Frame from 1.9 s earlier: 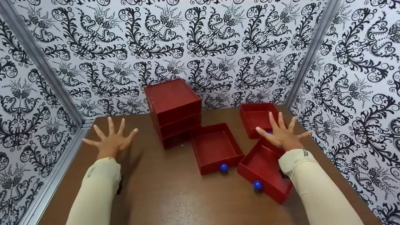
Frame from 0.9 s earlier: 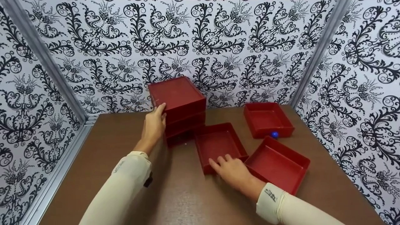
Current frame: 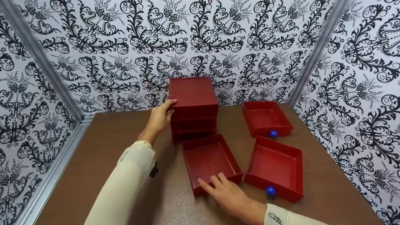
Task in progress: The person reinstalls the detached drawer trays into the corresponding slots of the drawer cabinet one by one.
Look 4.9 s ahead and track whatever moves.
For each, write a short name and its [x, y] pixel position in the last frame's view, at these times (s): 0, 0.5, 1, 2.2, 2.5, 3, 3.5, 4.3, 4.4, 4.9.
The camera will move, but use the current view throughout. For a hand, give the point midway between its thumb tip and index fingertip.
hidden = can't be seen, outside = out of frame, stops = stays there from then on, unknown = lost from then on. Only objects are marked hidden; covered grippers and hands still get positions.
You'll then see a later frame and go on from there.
red drawer tray with blue knob: [211, 164] [204, 167] [204, 167] [202, 153] [202, 152] [201, 152] [200, 149] [198, 141] [198, 140] [198, 136]
right hand: [208, 193] [197, 197] [197, 196] [195, 171] [196, 171] [217, 166] [216, 163] [214, 150] [214, 149] [214, 142]

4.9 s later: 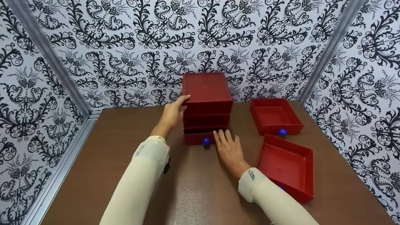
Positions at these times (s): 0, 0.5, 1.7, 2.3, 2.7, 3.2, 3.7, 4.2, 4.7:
red drawer tray with blue knob: [206, 135] [205, 131] [196, 136] stops
red drawer tray with blue knob: [286, 167] [286, 167] [284, 166] [281, 166] [268, 166] [240, 162] [218, 159] [213, 156] [209, 145]
right hand: [221, 140] [219, 137] [267, 180] [271, 190] [260, 194] [234, 193] [211, 191] [207, 189] [203, 175]

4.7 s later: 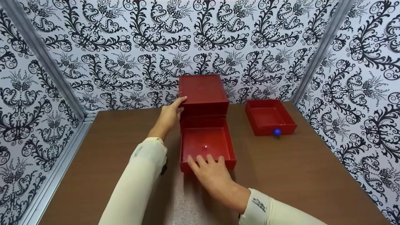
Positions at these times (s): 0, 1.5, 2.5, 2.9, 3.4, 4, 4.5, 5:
red drawer tray with blue knob: [206, 145] [204, 136] [203, 127] [204, 127] [203, 126] [203, 122] stops
right hand: [201, 175] [210, 166] [209, 147] [205, 138] [205, 134] [214, 130] [270, 126] [274, 133]

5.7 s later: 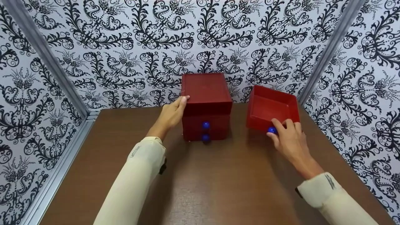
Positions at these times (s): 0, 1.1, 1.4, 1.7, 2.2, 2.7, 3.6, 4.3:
red drawer tray with blue knob: [273, 111] [224, 137] [211, 137] [210, 133] [209, 126] [209, 125] [208, 116] [207, 114]
right hand: [271, 128] [223, 163] [210, 162] [209, 156] [207, 144] [218, 147] [220, 137] [208, 126]

